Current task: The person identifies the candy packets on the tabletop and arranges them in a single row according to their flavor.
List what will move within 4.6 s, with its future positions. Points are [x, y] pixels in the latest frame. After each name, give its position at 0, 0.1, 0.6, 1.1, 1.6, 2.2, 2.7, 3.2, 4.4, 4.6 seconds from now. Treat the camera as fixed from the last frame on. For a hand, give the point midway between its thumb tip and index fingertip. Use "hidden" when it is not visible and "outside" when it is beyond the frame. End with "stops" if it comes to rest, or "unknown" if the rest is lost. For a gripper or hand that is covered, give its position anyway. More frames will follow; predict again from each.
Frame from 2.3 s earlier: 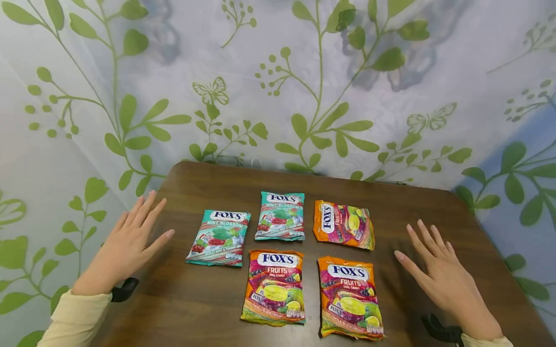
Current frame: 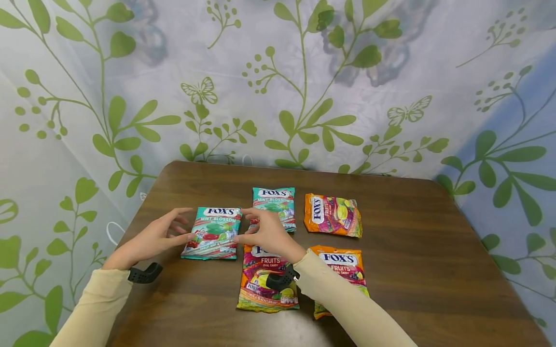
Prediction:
teal Fox's mint candy packet: [214, 233] [214, 233] [213, 233] [212, 233] [211, 234] [199, 217] [188, 201] [180, 193] stops
left hand: [195, 223] [197, 224] [203, 225] [203, 228] [202, 229] [190, 213] [179, 195] [171, 187] [170, 191] [170, 192]
right hand: [240, 225] [238, 225] [233, 229] [229, 232] [227, 233] [215, 217] [205, 201] [197, 194] stops

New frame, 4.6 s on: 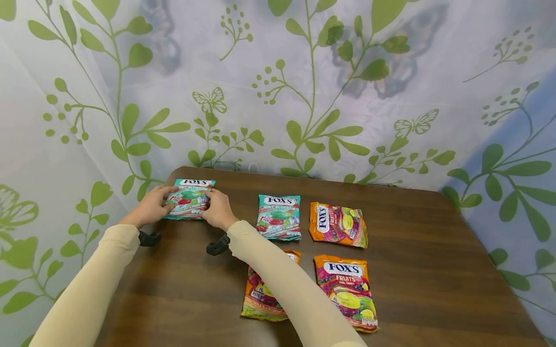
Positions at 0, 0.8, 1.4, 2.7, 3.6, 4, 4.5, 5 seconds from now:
left hand: [179, 197] [206, 194] [224, 199] [257, 215] [264, 217] [268, 218] stops
right hand: [205, 202] [218, 204] [230, 217] [289, 217] stops

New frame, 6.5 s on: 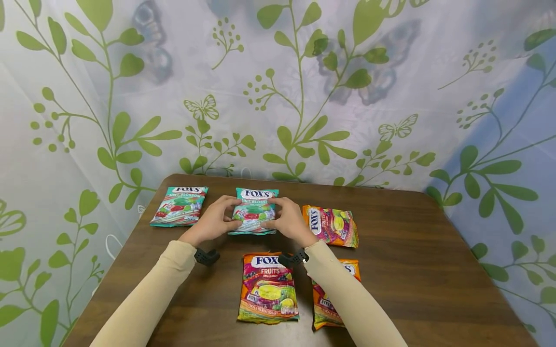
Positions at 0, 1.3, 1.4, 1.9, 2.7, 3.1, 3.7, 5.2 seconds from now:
teal Fox's mint candy packet: [255, 211] [232, 206] stops
left hand: [245, 212] [223, 206] [222, 206] [221, 207] [221, 208] [222, 208] [227, 210] [284, 217]
right hand: [268, 211] [246, 208] [245, 208] [244, 209] [244, 210] [245, 211] [245, 213] [290, 223]

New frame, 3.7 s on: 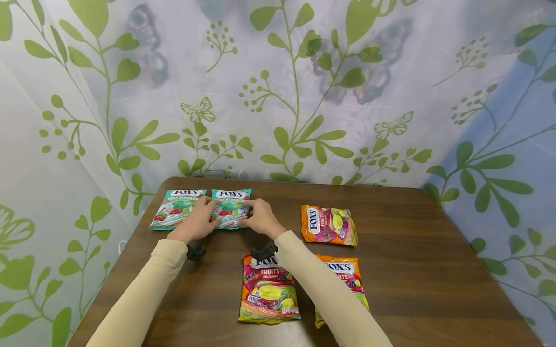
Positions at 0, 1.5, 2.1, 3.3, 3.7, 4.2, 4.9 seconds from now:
left hand: [225, 211] [282, 217] [304, 221] [313, 219] [315, 221] [318, 223] [323, 226]
right hand: [243, 214] [288, 223] [319, 219] [351, 223] stops

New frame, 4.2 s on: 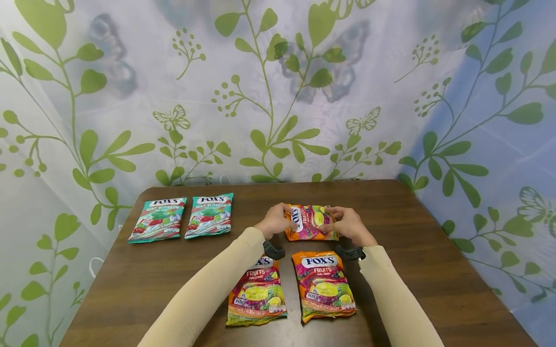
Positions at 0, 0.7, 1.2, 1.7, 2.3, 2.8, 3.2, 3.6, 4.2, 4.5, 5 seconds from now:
orange Fox's fruits candy packet: [311, 223] [311, 222] [311, 221] [306, 219] [291, 215] [278, 208] [272, 208] [267, 207] [261, 207] stops
left hand: [299, 221] [303, 223] [303, 222] [300, 218] [286, 209] [275, 199] [270, 197] [266, 198] stops
right hand: [327, 219] [328, 219] [328, 219] [327, 220] [311, 220] [291, 217] [280, 218] [271, 220] [263, 222] stops

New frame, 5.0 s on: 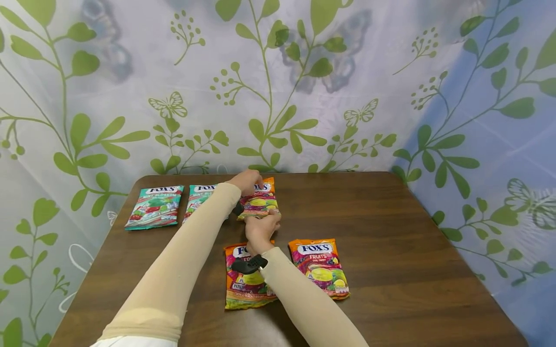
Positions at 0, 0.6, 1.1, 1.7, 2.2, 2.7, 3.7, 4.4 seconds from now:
left hand: [260, 190] [262, 189] [265, 185] [265, 199] [250, 216] [235, 237] [238, 262] [240, 267]
right hand: [262, 214] [265, 212] [273, 206] [273, 216] [274, 236] [271, 249] [268, 263] [267, 269]

